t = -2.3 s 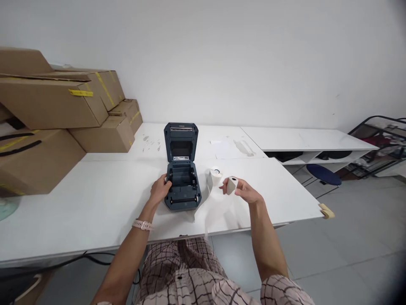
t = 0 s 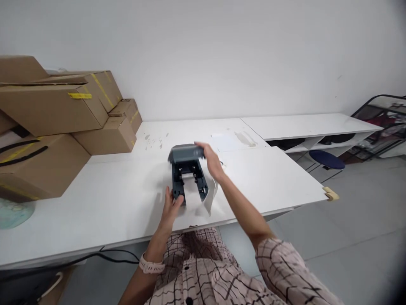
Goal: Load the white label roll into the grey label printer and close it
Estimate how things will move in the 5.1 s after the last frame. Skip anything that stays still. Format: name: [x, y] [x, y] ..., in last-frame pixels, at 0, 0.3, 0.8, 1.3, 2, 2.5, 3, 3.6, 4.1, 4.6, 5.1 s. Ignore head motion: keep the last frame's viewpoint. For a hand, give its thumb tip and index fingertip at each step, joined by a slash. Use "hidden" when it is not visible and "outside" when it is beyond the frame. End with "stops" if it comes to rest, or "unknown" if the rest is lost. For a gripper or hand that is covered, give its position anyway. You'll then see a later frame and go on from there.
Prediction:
grey label printer: [188, 172] [188, 175] [189, 175] [189, 176] [188, 172] [186, 163] stops
large white label roll: [218, 168] [218, 168] [218, 168] [218, 168] [218, 168] [218, 168] [218, 168] [218, 168] [218, 168] [221, 164] [188, 168]
small white paper roll: [188, 176] [188, 176] [188, 176] [188, 176] [188, 176] [188, 176] [188, 176] [222, 176] [233, 182] stops
left hand: [181, 194]/[166, 185] [183, 184]/[169, 178] [185, 194]/[173, 188] [194, 205]/[188, 216] [165, 179]/[164, 174] [180, 175]/[173, 167] [175, 178]/[174, 167] [175, 178]/[175, 166] [176, 178]/[174, 168] [175, 177]/[172, 167] [177, 176]/[166, 167]
right hand: [204, 147]/[193, 143] [200, 180]/[205, 168] [200, 180]/[204, 168] [200, 182]/[197, 172] [212, 168]/[207, 162] [195, 133]/[200, 124] [189, 154]/[183, 152] [224, 181]/[212, 171] [234, 186]/[230, 171] [221, 168]/[215, 162] [192, 177]/[184, 166]

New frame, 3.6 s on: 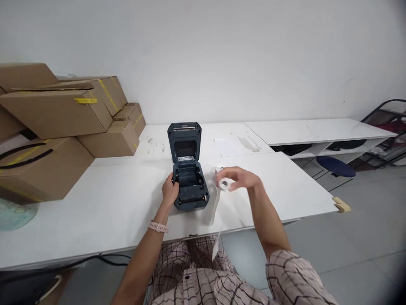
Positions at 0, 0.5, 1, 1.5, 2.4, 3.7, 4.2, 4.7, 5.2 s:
grey label printer: [187, 168] [187, 168] [186, 167] [187, 166] [186, 166] [189, 181] stops
large white label roll: [219, 174] [219, 174] [224, 171] [189, 174] stops
small white paper roll: [225, 184] [236, 190] stops
left hand: [176, 183]/[176, 172] [177, 184]/[176, 173] [176, 183]/[174, 172] [178, 182]/[168, 171] [177, 180]/[171, 173] [177, 188]/[167, 183] [181, 189]/[176, 182] unknown
right hand: [226, 190]/[213, 179] [237, 194]/[233, 178] [224, 174]/[217, 168] [193, 184]/[185, 172] [185, 210]/[183, 194] [202, 187]/[205, 174] [201, 188]/[207, 175] [201, 190]/[206, 176] [185, 201]/[184, 193]

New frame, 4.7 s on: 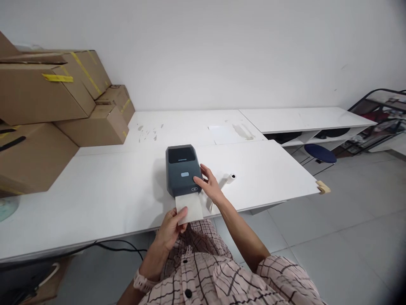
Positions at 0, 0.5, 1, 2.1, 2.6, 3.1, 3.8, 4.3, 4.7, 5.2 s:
grey label printer: [183, 170] [182, 168] [183, 169] [180, 154] stops
large white label roll: [182, 164] [182, 164] [182, 164] [182, 164] [181, 165] [211, 152] stops
small white paper roll: [231, 179] [231, 179] [231, 179] [231, 179] [231, 179] [231, 179] [231, 177] [182, 166] [181, 172] [182, 170]
right hand: [195, 177]/[199, 163] [179, 188]/[177, 180] [201, 177]/[202, 167] [176, 133]/[173, 119] [184, 173]/[170, 159] [210, 155]/[208, 139] [230, 182]/[227, 177] [182, 171]/[177, 165] [182, 172]/[175, 172] [185, 182]/[177, 180]

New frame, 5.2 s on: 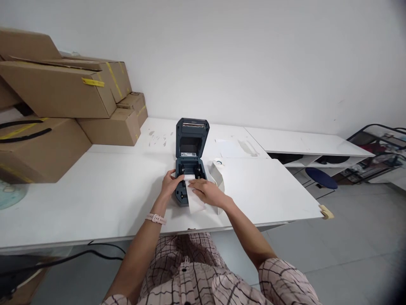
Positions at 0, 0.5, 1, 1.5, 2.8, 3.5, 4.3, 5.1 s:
grey label printer: [190, 163] [190, 163] [190, 163] [192, 164] [194, 177] [195, 174] [192, 163] [191, 162]
left hand: [184, 175]/[177, 170] [184, 175]/[177, 171] [184, 175]/[177, 173] [179, 191]/[175, 185] [195, 206]/[192, 218] [169, 193]/[171, 190] [184, 176]/[178, 171] [178, 176]/[170, 165]
right hand: [194, 190]/[187, 186] [191, 199]/[185, 193] [192, 203]/[184, 196] [213, 109]/[202, 112] [205, 185]/[209, 176] [197, 190]/[196, 181] [203, 141]/[208, 134] [188, 181]/[185, 179]

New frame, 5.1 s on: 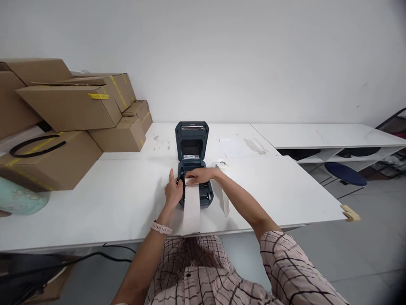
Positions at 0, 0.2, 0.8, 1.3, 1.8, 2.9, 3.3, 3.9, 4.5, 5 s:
grey label printer: [193, 165] [193, 165] [193, 165] [193, 165] [193, 165] [191, 165] [192, 165] [196, 178] stops
large white label roll: [222, 168] [222, 168] [222, 168] [221, 166] [194, 175] stops
small white paper roll: [191, 180] [230, 180] [234, 188] stops
left hand: [180, 180]/[172, 169] [181, 180]/[173, 170] [181, 179]/[177, 171] [181, 179]/[177, 171] [180, 180]/[177, 171] [190, 185]/[177, 176] [192, 191]/[178, 179] [177, 198]/[169, 189] [184, 191]/[173, 187] [186, 192]/[174, 186]
right hand: [189, 184]/[187, 183] [230, 188]/[218, 180] [236, 192]/[230, 181] [222, 171]/[218, 163] [197, 183]/[191, 172] [192, 209]/[189, 191] [209, 114]/[202, 114] [212, 181]/[215, 168] [206, 186]/[211, 172] [205, 188]/[214, 177]

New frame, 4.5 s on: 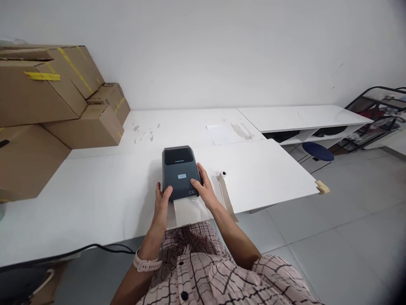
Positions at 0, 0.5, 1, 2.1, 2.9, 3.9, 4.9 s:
grey label printer: [180, 172] [181, 172] [181, 173] [180, 173] [177, 159] stops
large white label roll: [179, 168] [179, 168] [179, 168] [179, 168] [179, 168] [187, 161] [209, 162]
right hand: [192, 179]/[198, 163] [192, 181]/[201, 168] [193, 181]/[200, 168] [199, 185]/[201, 172] [186, 117]/[193, 110] [189, 172]/[175, 146] [223, 182]/[218, 177]

